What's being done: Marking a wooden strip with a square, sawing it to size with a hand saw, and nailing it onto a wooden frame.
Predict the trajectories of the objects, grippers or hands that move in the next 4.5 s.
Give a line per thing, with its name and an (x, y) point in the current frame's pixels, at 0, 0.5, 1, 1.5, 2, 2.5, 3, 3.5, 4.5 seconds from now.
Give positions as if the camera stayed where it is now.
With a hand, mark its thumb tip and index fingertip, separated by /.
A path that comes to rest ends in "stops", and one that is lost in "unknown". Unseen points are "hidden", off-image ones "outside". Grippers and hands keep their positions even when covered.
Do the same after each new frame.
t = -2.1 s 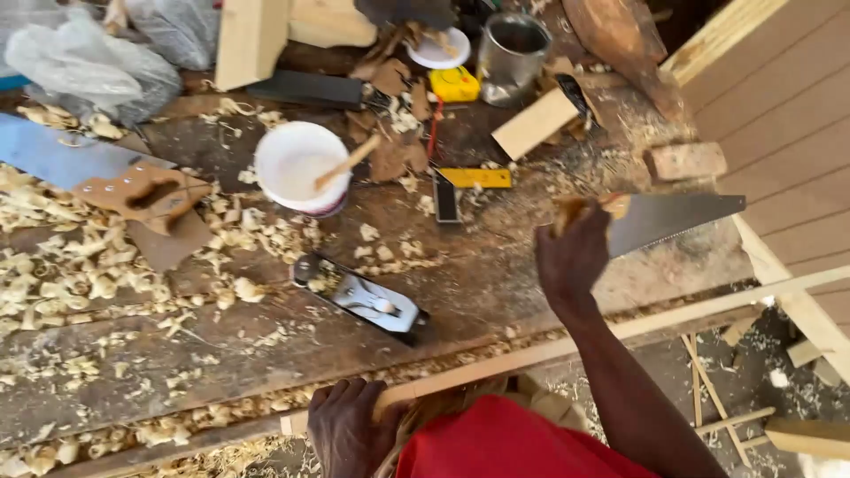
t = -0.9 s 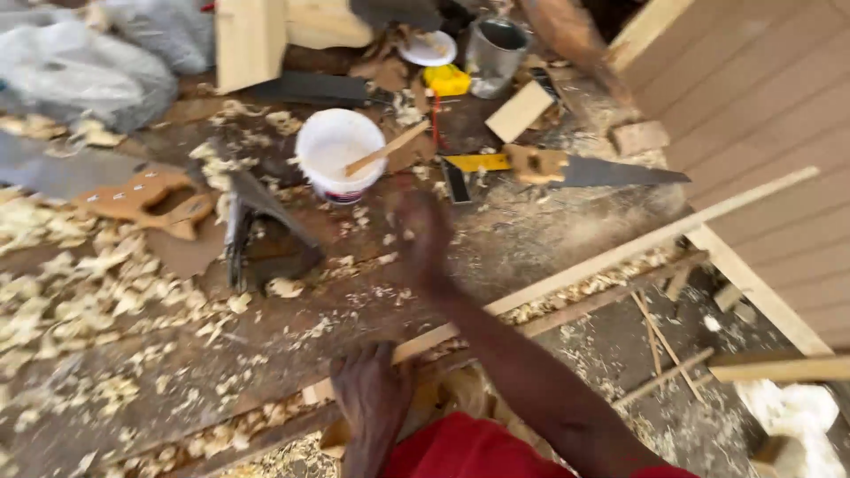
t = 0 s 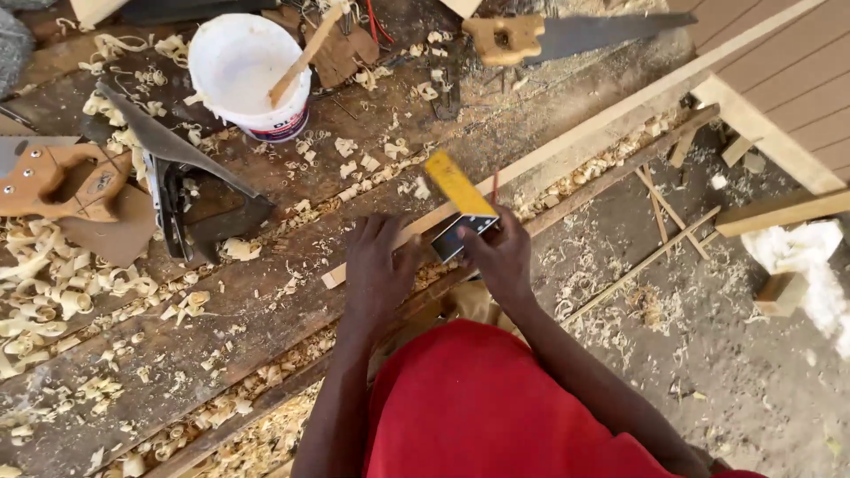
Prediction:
try square with yellow blade and black stock: (461, 206) (412, 217) (414, 213) (413, 215) (418, 210) (440, 221) (514, 206) (441, 210) (444, 212)
red pencil: (495, 187) (472, 194) (446, 218) (453, 230) hidden hidden hidden (463, 220) (491, 235)
long thin wooden strip: (578, 133) (545, 156) (546, 155) (544, 157) (612, 124) (639, 126) (653, 124) (591, 156) (578, 157)
left hand: (419, 236)/(413, 218) (431, 256)/(423, 226) (431, 257)/(425, 227) (431, 259)/(425, 230) (434, 264)/(430, 227) (446, 247)/(444, 233) (414, 254)/(411, 245) (431, 267)/(438, 233) (451, 252)/(441, 233)
right hand: (461, 227)/(478, 207) (472, 226)/(460, 203) (467, 242)/(450, 219) (482, 245)/(455, 230) (516, 260)/(485, 232) (452, 272)/(452, 250) (505, 250)/(515, 230) (448, 261)/(450, 226) (494, 240)/(487, 228)

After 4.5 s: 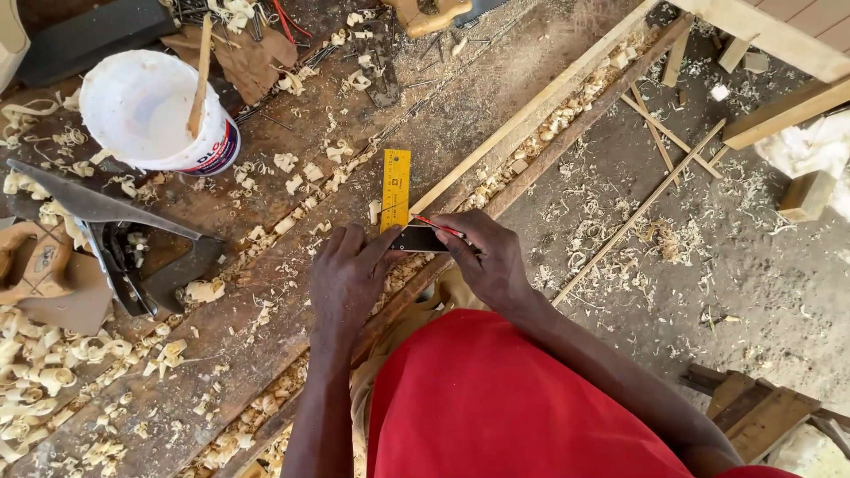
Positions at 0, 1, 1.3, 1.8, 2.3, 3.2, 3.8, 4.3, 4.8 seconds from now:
hand saw with dark blade and light wooden handle: (458, 11) (458, 11) (458, 11) (458, 11) outside (439, 393) (411, 410) (403, 416) (396, 418)
try square with yellow blade and black stock: (398, 207) (398, 205) (399, 200) (302, 115) (278, 126) stops
red pencil: (440, 227) (428, 206) (413, 194) hidden hidden hidden hidden hidden hidden
long thin wooden strip: (518, 122) (525, 109) (527, 93) (553, 73) (525, 79) (456, 211) (447, 220) (453, 197) (448, 212)
left hand: (408, 251)/(394, 233) (401, 249)/(393, 233) (397, 249)/(388, 231) (386, 248)/(368, 238) (373, 251)/(368, 242) (391, 261)/(397, 228) (392, 256)/(409, 231) (389, 252)/(402, 232) (387, 257)/(401, 235)
right hand: (445, 232)/(434, 221) (428, 206)/(416, 200) (397, 251)/(402, 217) (306, 131)/(306, 124) (415, 9)/outside outside/(459, 454) outside outside outside

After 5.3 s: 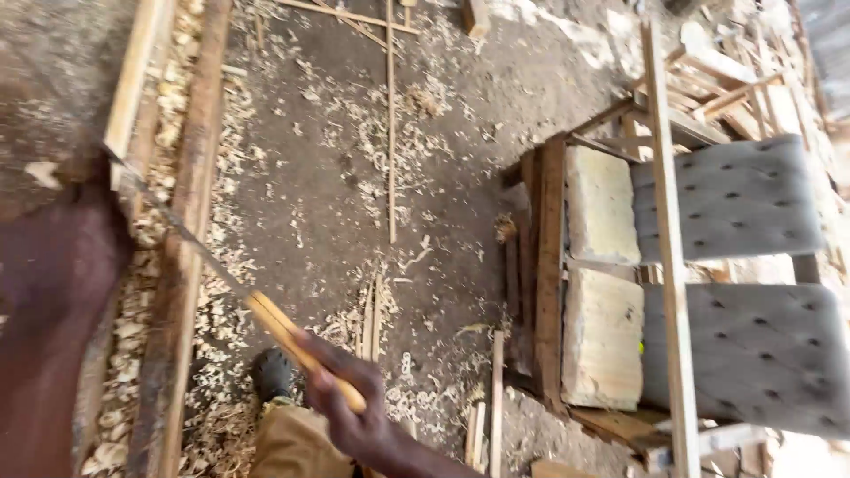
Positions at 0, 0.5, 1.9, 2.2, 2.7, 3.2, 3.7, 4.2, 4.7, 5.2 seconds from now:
hand saw with dark blade and light wooden handle: (226, 276) (44, 179) outside (171, 295) (32, 240) (72, 264) (8, 274) outside (136, 289) (224, 336)
long thin wooden strip: (135, 73) (111, 45) (126, 48) (101, 78) (114, 73) (111, 103) (123, 125) (108, 111) (140, 104) (119, 105)
left hand: (88, 214)/(88, 154) (115, 233)/(82, 179) (113, 220)/(90, 200) (111, 238)/(90, 217) (107, 227)/(89, 190) (110, 240)/(97, 212) (86, 233)/(74, 179) (104, 216)/(101, 189) (123, 221)/(115, 213) (107, 214)/(112, 214)
right hand: (315, 371)/(293, 340) (225, 263)/(196, 224) (192, 261)/(165, 223) (314, 395)/(299, 359) (220, 310)/(194, 273) (244, 341)/(226, 305) (189, 304)/(175, 263) (175, 316)/(174, 302) (272, 364)/(262, 329) (326, 423)/(319, 381)

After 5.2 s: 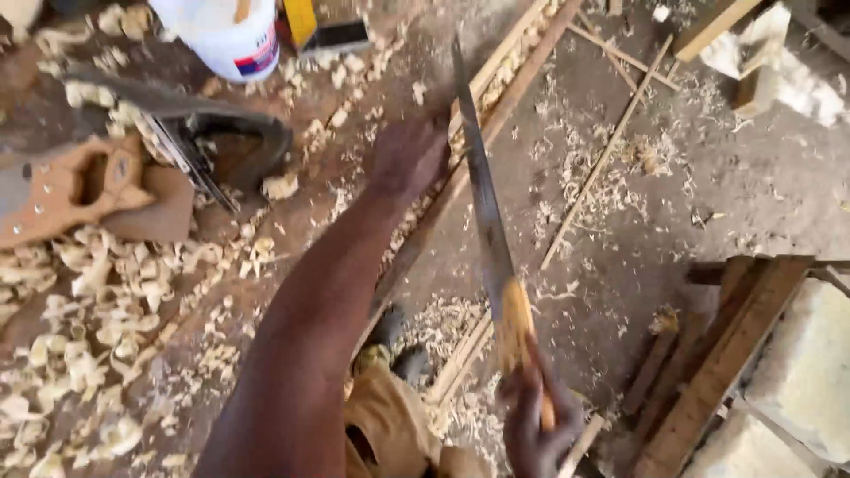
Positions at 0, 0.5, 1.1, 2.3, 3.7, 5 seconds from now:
hand saw with dark blade and light wooden handle: (493, 246) (492, 256) (492, 260) (497, 220) (492, 130) (486, 254)
left hand: (445, 127)/(440, 129) (438, 131)/(439, 120) (435, 134)/(432, 128) (457, 112)/(444, 154) (442, 146)/(441, 125) (421, 162)/(417, 163)
right hand: (523, 356)/(525, 323) (532, 384)/(527, 355) (531, 387)/(524, 352) (525, 323)/(523, 304) (512, 253)/(509, 226) (520, 386)/(519, 350)

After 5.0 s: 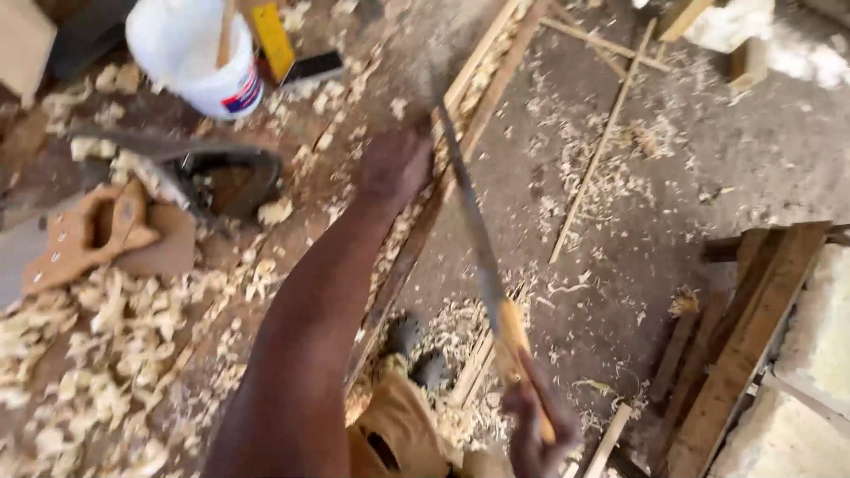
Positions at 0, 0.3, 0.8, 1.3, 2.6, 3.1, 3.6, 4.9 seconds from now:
hand saw with dark blade and light wooden handle: (481, 252) (461, 120) (466, 141) (457, 138) (480, 212) (470, 148) (461, 121) (471, 188)
long thin wooden strip: (481, 50) (498, 56) (489, 53) (491, 47) (495, 63) (482, 58) (489, 61) (488, 80)
left hand: (412, 168)/(409, 168) (447, 140)/(435, 168) (449, 129)/(442, 158) (425, 170)/(423, 150) (418, 164)/(423, 123) (442, 147)/(435, 137) (427, 162)/(432, 129) (447, 153)/(431, 168)
right hand: (525, 382)/(521, 346) (484, 203)/(479, 178) (497, 254)/(493, 225) (490, 238)/(485, 206) (507, 310)/(504, 281) (499, 269)/(494, 242) (489, 225)/(484, 196) (502, 273)/(496, 244)

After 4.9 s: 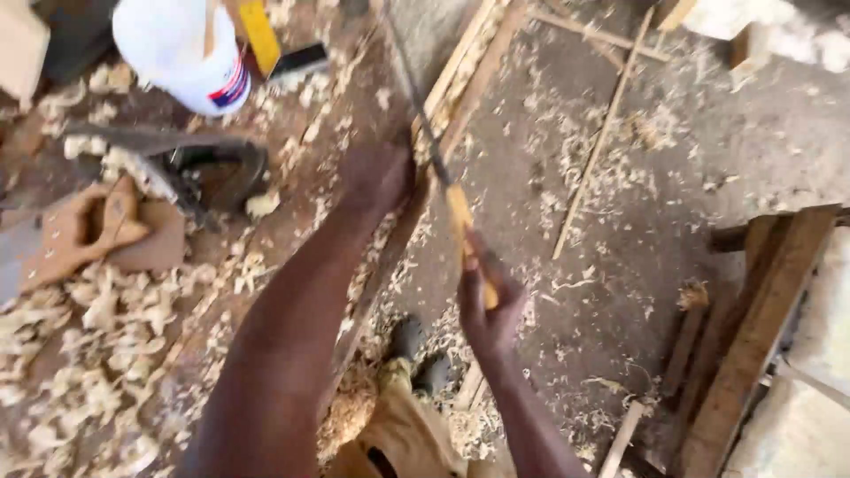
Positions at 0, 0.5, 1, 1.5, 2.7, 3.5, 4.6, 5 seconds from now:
hand saw with dark blade and light wooden handle: (438, 166) (441, 169) (429, 150) (426, 169) (421, 166) (443, 157) outside (260, 61)
metal hand plane: (183, 170) (183, 170) (183, 170) (183, 170) (183, 170) (183, 170) (183, 170) (172, 157)
long thin wooden strip: (456, 60) (443, 76) (451, 92) (437, 100) (436, 71) (449, 70) hidden hidden
left hand: (420, 136)/(405, 152) (412, 136)/(410, 132) (406, 137)/(407, 142) (404, 146)/(407, 130) (415, 138)/(409, 134) (404, 154)/(406, 124) (272, 277)/(292, 264) (309, 297)/(326, 284)
right hand: (473, 250)/(467, 222) (480, 270)/(474, 245) (462, 226)/(455, 197) (465, 243)/(461, 219) (460, 263)/(460, 240) (478, 244)/(469, 220) (289, 136)/(285, 88) (229, 209)/(144, 186)

